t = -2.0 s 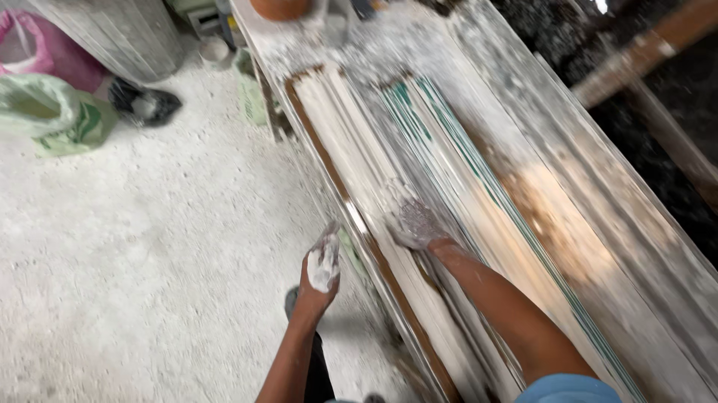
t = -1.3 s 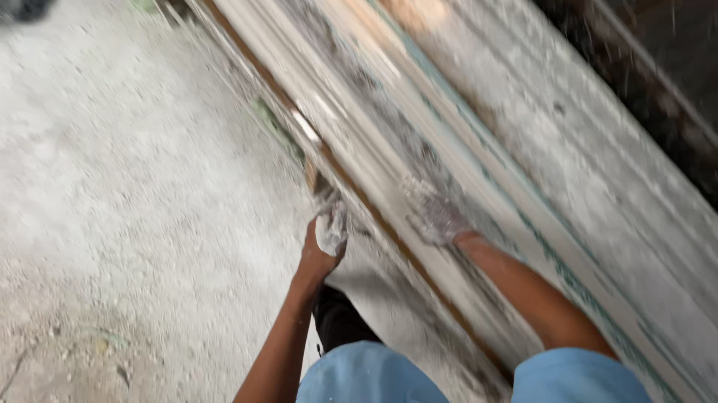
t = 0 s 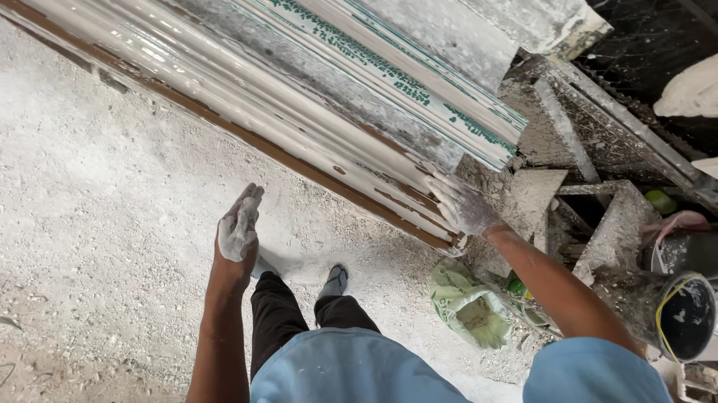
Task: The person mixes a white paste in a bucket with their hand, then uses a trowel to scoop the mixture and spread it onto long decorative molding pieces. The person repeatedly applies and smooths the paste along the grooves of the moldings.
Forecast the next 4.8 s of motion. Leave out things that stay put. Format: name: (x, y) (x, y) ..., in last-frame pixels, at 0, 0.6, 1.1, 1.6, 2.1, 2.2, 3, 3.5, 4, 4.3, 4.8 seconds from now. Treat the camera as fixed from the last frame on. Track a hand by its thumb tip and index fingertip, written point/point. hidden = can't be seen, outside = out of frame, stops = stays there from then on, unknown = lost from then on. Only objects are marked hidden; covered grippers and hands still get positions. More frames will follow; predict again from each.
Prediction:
left hand: (246, 209)/(254, 185) (250, 201)/(261, 178) (246, 195)/(257, 174) (139, 181)/(162, 160) (11, 166)/(32, 153) outside/(16, 157) outside outside outside outside outside
right hand: (437, 203)/(428, 181) (459, 189)/(453, 188) (443, 216)/(444, 195) (353, 180)/(366, 143) (172, 118)/(171, 72) (144, 109)/(139, 62) outside outside outside (21, 38)/(16, 10) (172, 124)/(162, 95)

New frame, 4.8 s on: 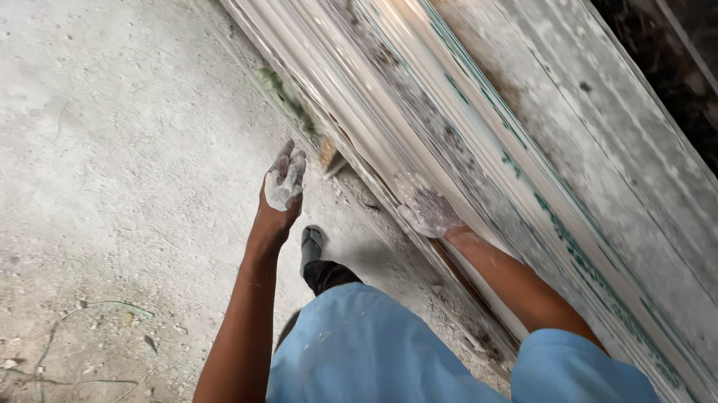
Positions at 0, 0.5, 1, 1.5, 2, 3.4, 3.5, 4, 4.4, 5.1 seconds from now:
left hand: (300, 176)/(290, 143) (400, 307)/(377, 260) outside/(500, 370) outside/(537, 402) outside/(519, 391) (160, 195)/(163, 181) (145, 165)/(145, 148) outside outside outside
right hand: (400, 207)/(399, 177) (505, 316)/(503, 286) outside/(589, 390) outside outside (322, 150)/(353, 111) (302, 126)/(336, 88) (212, 1)/outside outside outside

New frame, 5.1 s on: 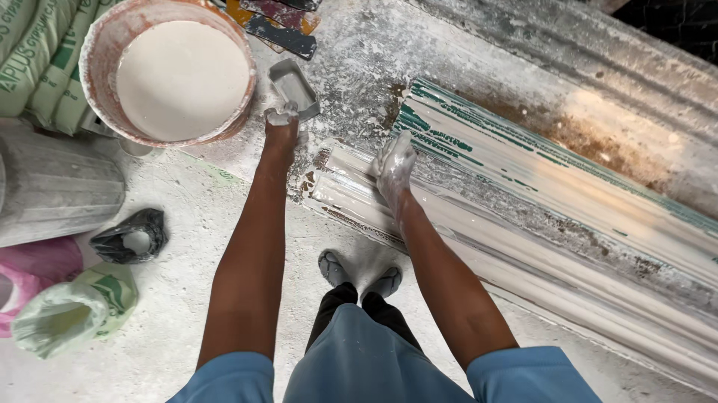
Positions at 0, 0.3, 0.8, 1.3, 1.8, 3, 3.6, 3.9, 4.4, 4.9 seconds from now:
gray rectangular scoop: (293, 88) (279, 82) (278, 40) (178, 76) (214, 96) (283, 43) (375, 107) (380, 102) (413, 114) (543, 107)
left hand: (295, 108)/(284, 106) (283, 100)/(284, 107) (256, 62)/(241, 48) (197, 78)/(171, 45) (223, 95)/(211, 100) (243, 52)/(246, 44) (346, 112)/(339, 106) (355, 105)/(350, 89) (387, 112)/(383, 94) (513, 106)/(516, 82)
right hand: (408, 135)/(399, 151) (456, 170)/(438, 170) (537, 209)/(523, 211) (541, 211)/(528, 211) (516, 200)/(504, 202) (544, 219)/(536, 219) (557, 279)/(549, 274) (555, 276)/(547, 273) (563, 284)/(553, 282) (628, 302)/(614, 291)

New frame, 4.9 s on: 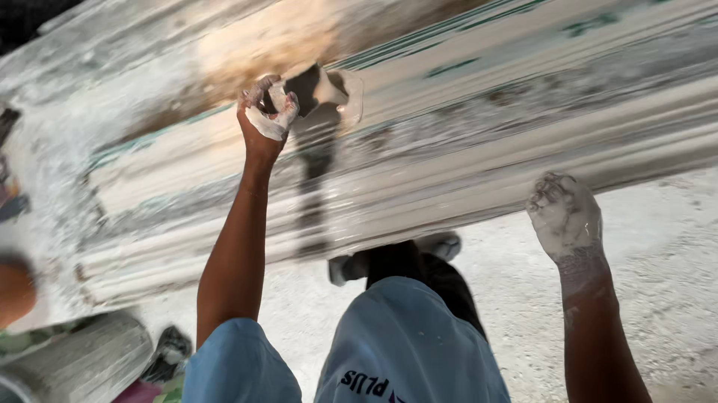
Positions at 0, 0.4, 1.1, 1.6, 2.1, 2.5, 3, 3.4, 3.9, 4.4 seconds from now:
gray rectangular scoop: (305, 90) (491, 5) outside outside outside outside outside (346, 50) (181, 141) (173, 136)
left hand: (296, 102)/(282, 83) (479, 7)/outside outside outside outside outside (554, 20)/outside (361, 54)/(326, 53) (192, 158)/(177, 156) (183, 148)/(171, 147)
right hand: (567, 178)/(549, 174) (681, 117)/(664, 114) outside outside outside outside outside outside (266, 47)/(284, 58) (243, 78)/(261, 85)

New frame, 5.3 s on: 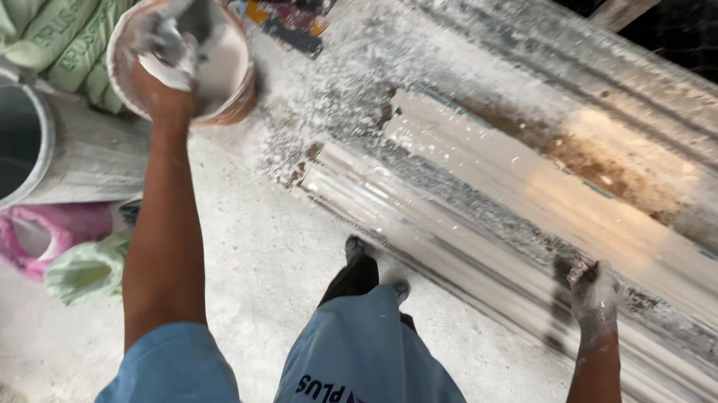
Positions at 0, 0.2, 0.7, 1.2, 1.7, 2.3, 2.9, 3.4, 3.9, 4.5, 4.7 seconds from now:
gray rectangular scoop: (183, 25) (186, 63) (256, 98) (233, 74) (229, 56) (242, 48) (341, 147) (331, 149) (385, 171) (541, 215) (618, 254)
left hand: (196, 46)/(171, 38) (197, 81)/(165, 56) (263, 98)/(253, 85) (211, 73)/(212, 58) (195, 54)/(204, 50) (198, 43)/(210, 44) (309, 139)/(320, 130) (311, 144)/(315, 127) (366, 166)/(370, 150) (531, 209)/(535, 193) (604, 250)/(614, 231)
right hand: (604, 257)/(585, 256) (596, 268)/(587, 266) (504, 242)/(489, 244) (515, 286)/(496, 278) (508, 298)/(491, 285) (497, 313)/(482, 304) (502, 359)/(488, 343) (496, 354)/(482, 337) (527, 375)/(513, 356) (620, 393)/(603, 378) (661, 390)/(640, 373)

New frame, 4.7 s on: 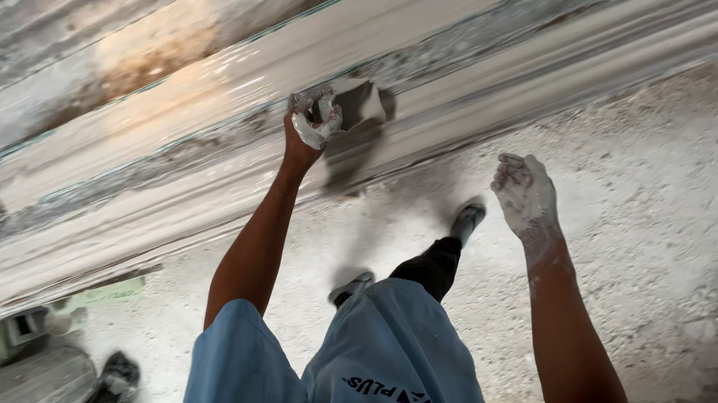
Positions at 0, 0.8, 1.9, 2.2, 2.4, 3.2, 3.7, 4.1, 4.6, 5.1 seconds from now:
gray rectangular scoop: (355, 105) outside outside (481, 62) (418, 105) (220, 207) (162, 233) (182, 227) (128, 174) (114, 176)
left hand: (338, 116)/(329, 95) outside outside (506, 71)/(477, 57) (444, 110)/(413, 96) (253, 210)/(224, 203) (185, 241)/(171, 231) (179, 246)/(172, 237) (145, 178)/(136, 177) (124, 181)/(114, 183)
right hand: (530, 154)/(505, 158) outside outside (618, 10)/(601, 21) (565, 41)/(551, 53) (376, 98)/(371, 109) (293, 121)/(293, 130) (277, 123)/(277, 132) (260, 112)/(262, 124) (169, 118)/(170, 128)

